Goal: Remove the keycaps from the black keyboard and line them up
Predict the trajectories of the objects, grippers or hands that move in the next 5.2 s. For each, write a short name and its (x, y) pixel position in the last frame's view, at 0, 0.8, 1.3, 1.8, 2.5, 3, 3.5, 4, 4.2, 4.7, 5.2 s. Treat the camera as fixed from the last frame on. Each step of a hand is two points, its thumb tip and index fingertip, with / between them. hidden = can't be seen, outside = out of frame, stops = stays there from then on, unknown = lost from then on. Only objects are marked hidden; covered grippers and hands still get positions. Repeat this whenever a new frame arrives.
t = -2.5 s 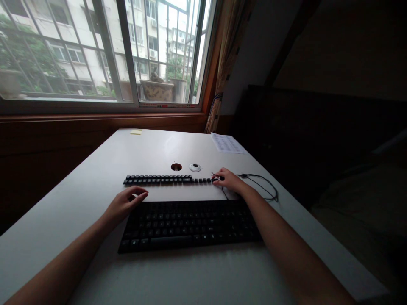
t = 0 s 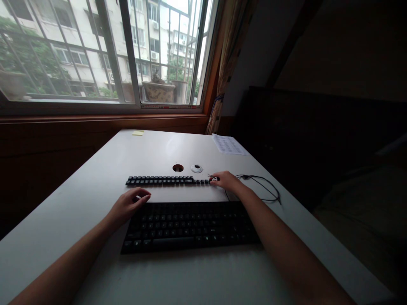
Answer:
pen-shaped prying tool: (214, 177) (221, 174) (221, 177) (221, 176) (214, 177) (214, 177) (226, 171) (255, 189) (261, 191) (261, 192) (257, 193)
right hand: (212, 183)/(210, 180) (218, 180)/(217, 177) (220, 183)/(218, 179) (220, 183)/(218, 180) (213, 183)/(210, 179) (212, 183)/(210, 180) (220, 171)/(220, 175) (248, 183)/(242, 188) (253, 187)/(248, 193) (254, 188)/(249, 194) (251, 189)/(247, 193)

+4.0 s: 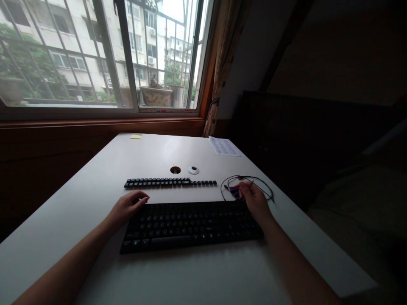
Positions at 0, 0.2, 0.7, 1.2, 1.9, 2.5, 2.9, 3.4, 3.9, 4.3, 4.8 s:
pen-shaped prying tool: (248, 188) (254, 190) (254, 191) (250, 192) (253, 189) (249, 194) (247, 197) stops
left hand: (148, 199)/(148, 200) (148, 199)/(148, 201) (147, 200)/(148, 201) (147, 200)/(148, 201) (147, 200)/(147, 201) (147, 203)/(146, 204) (144, 202)/(142, 202) (143, 201)/(140, 202) (143, 201)/(141, 203) (144, 201)/(141, 204) (140, 204)/(141, 206)
right hand: (242, 183)/(236, 188) (246, 186)/(242, 193) stops

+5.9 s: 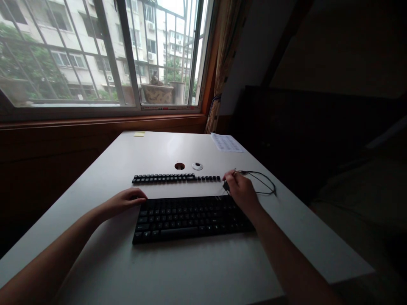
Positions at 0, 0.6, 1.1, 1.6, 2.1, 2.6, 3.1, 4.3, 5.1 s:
pen-shaped prying tool: (229, 181) (156, 189) (149, 191) (146, 193) (149, 194) (153, 192) (144, 199) (149, 196) (150, 196)
right hand: (227, 174)/(224, 181) (145, 188)/(156, 196) (138, 192)/(151, 200) (135, 195)/(149, 202) (138, 195)/(150, 204) (143, 191)/(152, 204) (135, 201)/(145, 208) (141, 196)/(150, 206) (143, 197)/(147, 207)

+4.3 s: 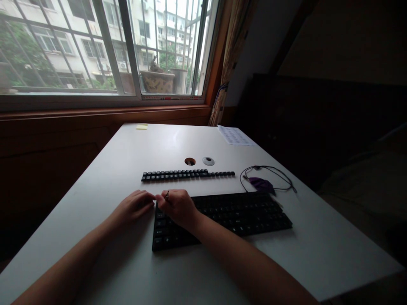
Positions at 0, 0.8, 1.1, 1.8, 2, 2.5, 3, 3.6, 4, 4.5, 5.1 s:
pen-shaped prying tool: (165, 197) (166, 197) (167, 195) (165, 197) (169, 193) (171, 192) stops
wide black keycap: hidden hidden hidden hidden hidden (159, 204) (160, 206) (152, 194) (145, 191) stops
left hand: (153, 204)/(155, 203) (154, 206)/(157, 205) (155, 207)/(158, 205) (157, 207)/(159, 204) (157, 207)/(159, 203) (155, 205)/(158, 203) (156, 210)/(157, 207) (149, 198)/(150, 195) (144, 194)/(143, 191) (143, 198)/(147, 191) (147, 202)/(149, 189)
right hand: (157, 198)/(167, 209) (159, 198)/(164, 209) (160, 197)/(165, 208) (158, 203)/(159, 206) (160, 200)/(162, 205) (163, 196)/(165, 200) (164, 193)/(165, 199) (168, 187)/(168, 194) (167, 188)/(167, 194) stops

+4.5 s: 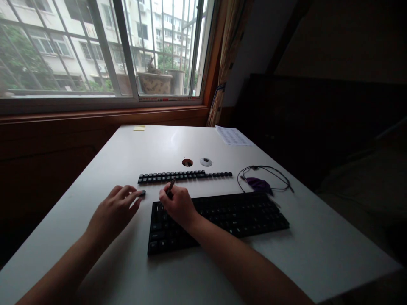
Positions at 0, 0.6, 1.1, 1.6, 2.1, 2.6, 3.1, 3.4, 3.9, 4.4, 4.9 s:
left hand: (139, 200)/(144, 193) (143, 205)/(146, 192) (141, 200)/(144, 186) (141, 199)/(144, 186) (142, 200)/(145, 185) (138, 199)/(140, 186) (138, 199)/(141, 185) (138, 199)/(141, 186) (138, 199)/(139, 184) (138, 199)/(140, 186) (149, 209)/(150, 211)

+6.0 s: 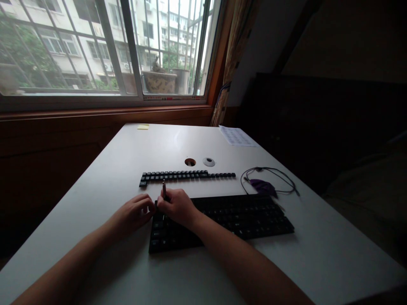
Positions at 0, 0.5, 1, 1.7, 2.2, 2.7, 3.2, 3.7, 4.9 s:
pen-shaped prying tool: (164, 193) (162, 197) (164, 193) (168, 190) stops
left hand: (151, 211)/(152, 214) (152, 210)/(151, 213) (152, 211)/(152, 213) (156, 217)/(162, 212) (157, 218)/(165, 214) (157, 218)/(164, 214) (157, 218)/(164, 214) (157, 218)/(161, 213) (151, 210)/(155, 207)

